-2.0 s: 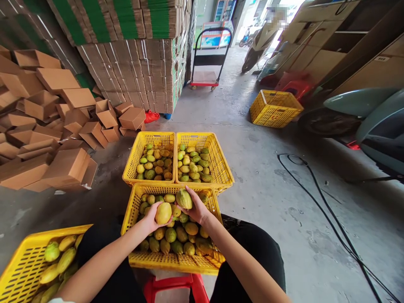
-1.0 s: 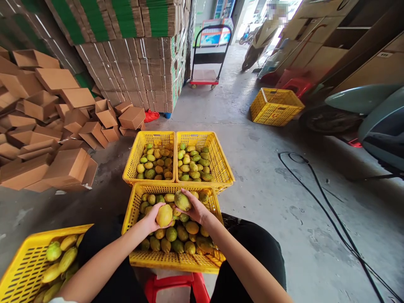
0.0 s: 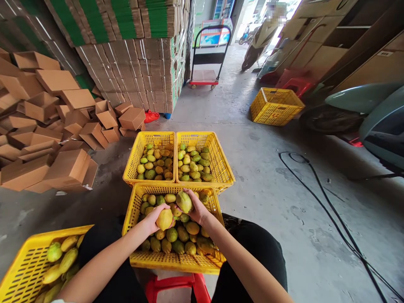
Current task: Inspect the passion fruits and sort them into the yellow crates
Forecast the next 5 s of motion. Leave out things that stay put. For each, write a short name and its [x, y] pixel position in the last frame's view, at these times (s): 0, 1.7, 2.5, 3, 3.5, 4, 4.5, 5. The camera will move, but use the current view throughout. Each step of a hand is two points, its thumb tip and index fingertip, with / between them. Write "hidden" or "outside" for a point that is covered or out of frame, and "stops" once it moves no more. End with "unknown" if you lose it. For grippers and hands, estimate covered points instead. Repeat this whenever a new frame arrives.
left hand: [170, 206]/[170, 210] [164, 202]/[168, 205] [167, 202]/[165, 206] [163, 204]/[169, 206] [167, 200]/[169, 205] [167, 202]/[165, 207] [162, 202]/[168, 204] [167, 199]/[169, 204]

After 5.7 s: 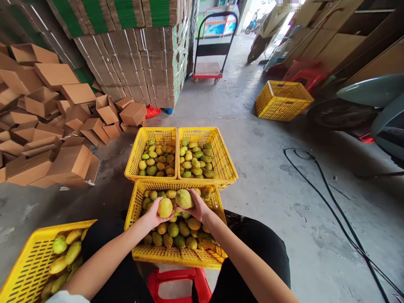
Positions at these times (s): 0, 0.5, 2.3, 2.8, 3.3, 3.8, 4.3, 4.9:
yellow passion fruit: [165, 208] [161, 198] hidden hidden hidden hidden hidden hidden
golden yellow passion fruit: hidden hidden [184, 204] [187, 205] [175, 212] [132, 181] [136, 181] [160, 191]
pale yellow passion fruit: hidden hidden [195, 192] [195, 192] [195, 192] [192, 193] [184, 202] [194, 186]
left hand: [164, 197]/[168, 201] [158, 189]/[163, 188] [186, 219]/[182, 215] [187, 201]/[181, 204] [173, 208]/[174, 201] [137, 175]/[145, 174] [145, 169]/[154, 165] [158, 177]/[165, 176]
right hand: [186, 189]/[183, 190] [187, 187]/[186, 187] [192, 200]/[189, 200] [194, 198]/[190, 198] [192, 205]/[196, 198] [190, 193]/[198, 189] [180, 194]/[186, 191] [200, 178]/[190, 177]

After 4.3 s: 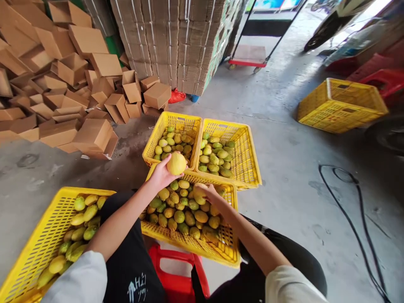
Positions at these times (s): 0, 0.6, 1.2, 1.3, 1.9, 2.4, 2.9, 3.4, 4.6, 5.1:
golden yellow passion fruit: [177, 164] [204, 181] [206, 177] [205, 178] [203, 175] [210, 184] [208, 183] [205, 177] [208, 180] [208, 181]
pale yellow passion fruit: [199, 193] [222, 181] [216, 178] [215, 178] [217, 177] [215, 179] [211, 184] [212, 179] stops
left hand: [172, 153]/[182, 151] [185, 164]/[191, 164] [185, 166]/[195, 166] [184, 165]/[195, 166] [181, 164]/[190, 160] [187, 169]/[196, 165] [187, 169]/[196, 165] [185, 167]/[194, 164] [185, 169]/[195, 171] [189, 169]/[194, 166]
right hand: [197, 184]/[203, 183] [230, 174]/[219, 171] [226, 173]/[212, 169] [222, 173]/[211, 170] [227, 172]/[213, 168] [224, 174]/[213, 168] [215, 177]/[211, 169] [220, 174]/[214, 167] [221, 176]/[214, 169] [218, 173]/[210, 169]

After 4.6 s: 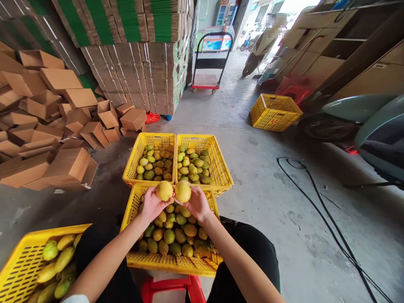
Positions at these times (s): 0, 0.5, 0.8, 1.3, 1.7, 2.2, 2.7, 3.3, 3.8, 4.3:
left hand: [159, 185]/[168, 185] [162, 185]/[167, 181] [162, 187]/[169, 183] [164, 184]/[171, 184] [162, 185]/[168, 185] [159, 185]/[169, 187] [160, 185]/[166, 185] [167, 188]/[170, 184] stops

